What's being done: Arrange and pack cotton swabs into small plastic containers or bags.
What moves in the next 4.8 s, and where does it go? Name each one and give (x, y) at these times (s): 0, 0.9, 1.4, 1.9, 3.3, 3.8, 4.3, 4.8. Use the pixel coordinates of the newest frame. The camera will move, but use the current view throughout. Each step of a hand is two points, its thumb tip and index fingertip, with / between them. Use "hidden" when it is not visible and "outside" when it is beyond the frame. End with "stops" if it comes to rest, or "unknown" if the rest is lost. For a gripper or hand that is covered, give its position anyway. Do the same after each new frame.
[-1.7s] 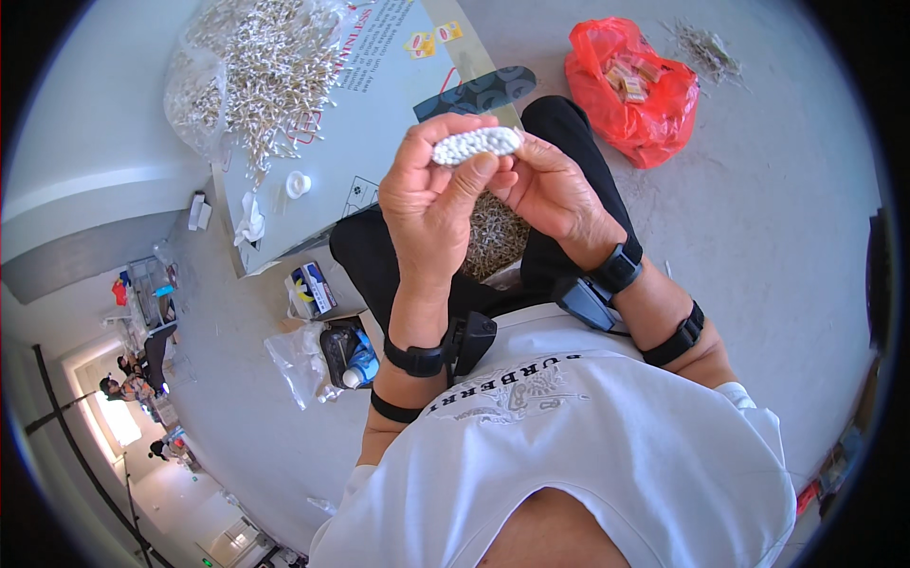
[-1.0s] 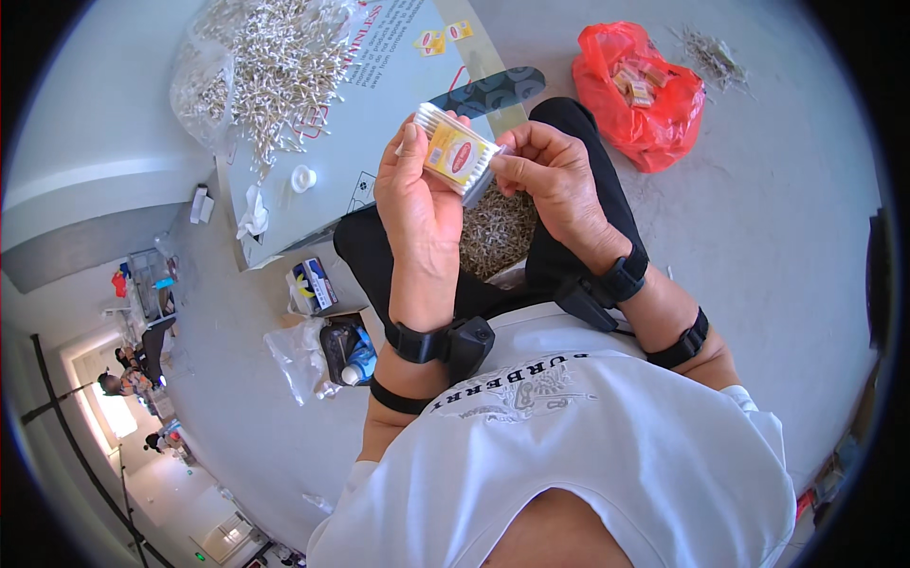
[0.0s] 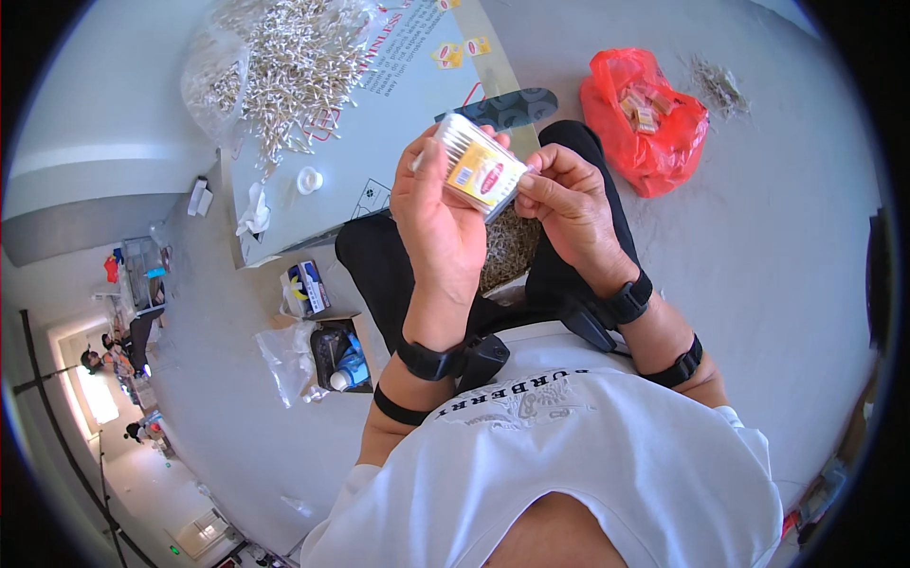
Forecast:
clear plastic packet of cotton swabs with yellow label: (476, 166) (517, 188) (521, 186) (522, 181) (526, 178) (506, 165) (491, 164) (488, 161)
left hand: (428, 142)/(447, 124) (520, 193)/(514, 151) (534, 178)/(507, 138) (536, 176)/(515, 140) (556, 183)/(535, 150) (512, 177)/(497, 129) (513, 185)/(488, 122) (509, 181)/(481, 115)
right hand: (525, 177)/(531, 174) (531, 176)/(526, 163) (531, 171)/(519, 163) (558, 149)/(514, 150) (539, 145)/(511, 141) (512, 157)/(495, 151) (495, 165)/(486, 158) (504, 166)/(494, 160)

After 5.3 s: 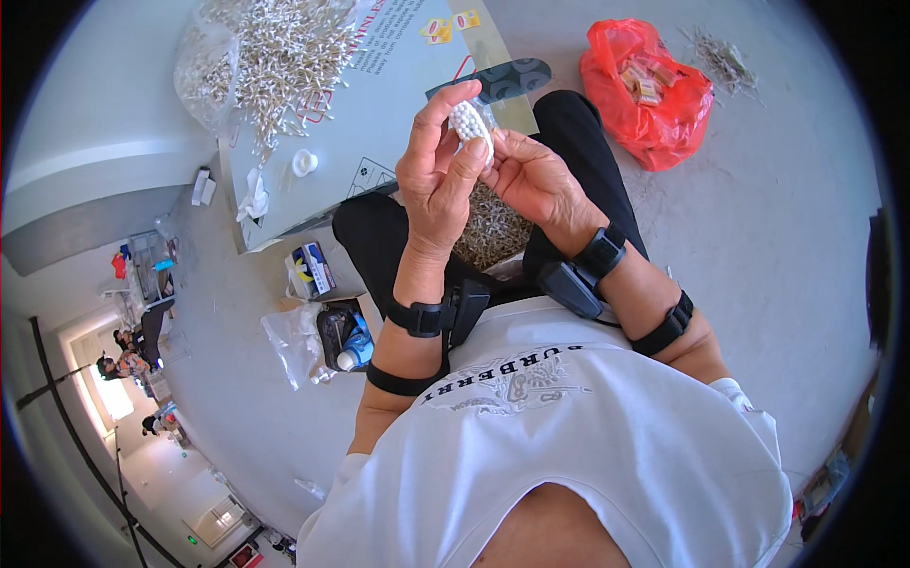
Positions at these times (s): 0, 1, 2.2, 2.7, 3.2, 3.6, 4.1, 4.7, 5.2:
clear plastic packet of cotton swabs with yellow label: (473, 129) (482, 122) (493, 116) (500, 114) (495, 104) (492, 110) (496, 114) (500, 129) (485, 122)
left hand: (489, 144)/(460, 82) (513, 151)/(464, 75) (493, 132)/(481, 75) (513, 133)/(485, 71) (509, 135)/(494, 103) (517, 147)/(506, 122) (530, 161)/(511, 129) (535, 165)/(490, 118) (519, 145)/(469, 82)
right hand: (494, 129)/(485, 130) (503, 127)/(491, 125) (510, 118)/(505, 125) (514, 119)/(504, 117) (513, 121)/(503, 118) (509, 122)/(503, 125) (521, 133)/(487, 115) (507, 126)/(489, 126) (499, 118)/(478, 116)

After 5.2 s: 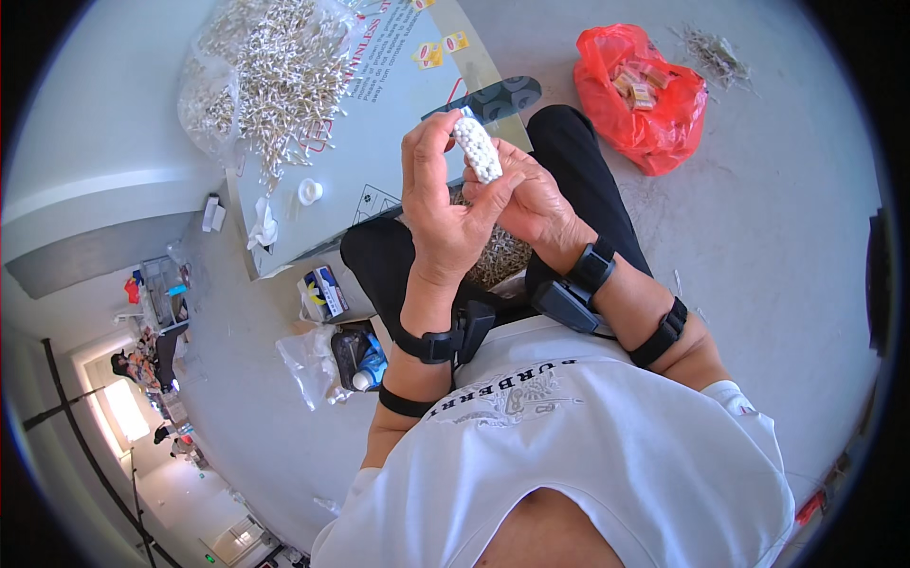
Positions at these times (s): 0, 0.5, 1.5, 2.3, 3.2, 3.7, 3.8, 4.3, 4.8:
clear plastic packet of cotton swabs with yellow label: (476, 148) (481, 138) (488, 152) (476, 165) (476, 163) (475, 167) (478, 168) (478, 161) (485, 161)
left hand: (509, 169)/(455, 112) (493, 145)/(469, 112) (468, 160)/(464, 131) (501, 182)/(488, 151) (501, 179)/(488, 145) (502, 179)/(492, 153) (507, 183)/(492, 155) (486, 176)/(466, 143) (464, 158)/(469, 142)
right hand: (491, 142)/(471, 141) (479, 151)/(466, 142) (478, 165)/(473, 133) (476, 173)/(466, 144) (477, 173)/(469, 143) (471, 180)/(469, 150) (470, 180)/(469, 152) (473, 177)/(468, 149) (477, 172)/(472, 146)

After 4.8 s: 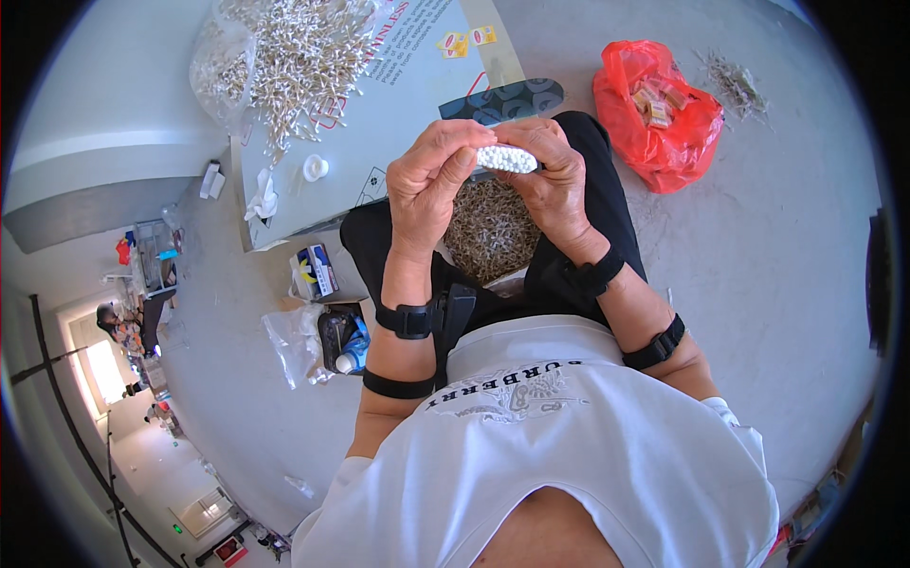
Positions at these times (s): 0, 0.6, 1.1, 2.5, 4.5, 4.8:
clear plastic packet of cotton swabs with yellow label: (503, 159) (500, 151) (501, 146) (502, 139) (497, 136) (485, 151)
left hand: (484, 154)/(491, 138) (470, 125)/(488, 125) (463, 145)/(472, 129) (482, 176)/(468, 128) (465, 158)/(457, 143) (445, 161)/(436, 149)
right hand: (492, 169)/(491, 142) (496, 164)/(498, 136) (490, 168)/(494, 139) (494, 155)/(502, 114) (501, 155)/(519, 107) (481, 179)/(492, 131)

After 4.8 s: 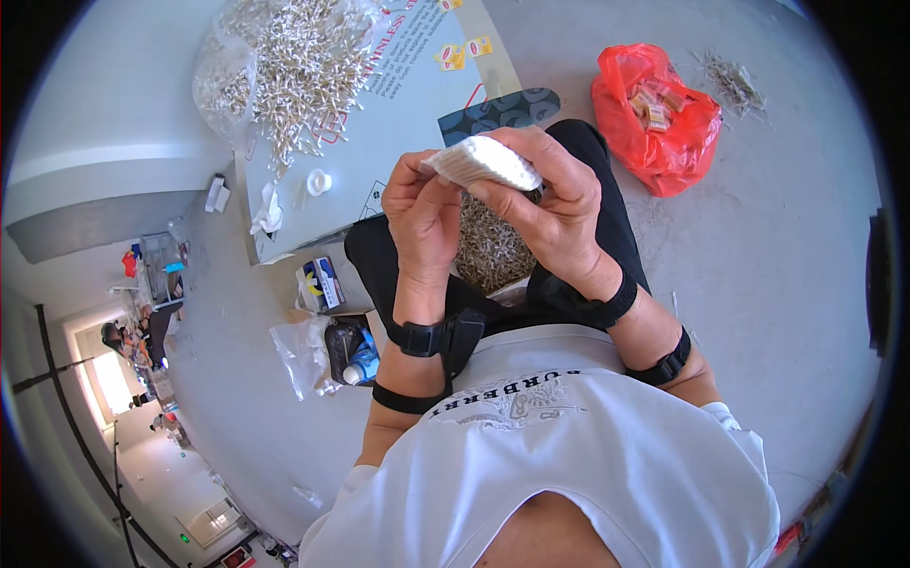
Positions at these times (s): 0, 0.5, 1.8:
clear plastic packet of cotton swabs with yellow label: (482, 165) (477, 171) (467, 188)
left hand: (444, 175)/(435, 163) (430, 167)/(434, 155) (448, 160)/(455, 157)
right hand: (477, 193)/(487, 146) (462, 191)/(475, 153) (448, 208)/(465, 163)

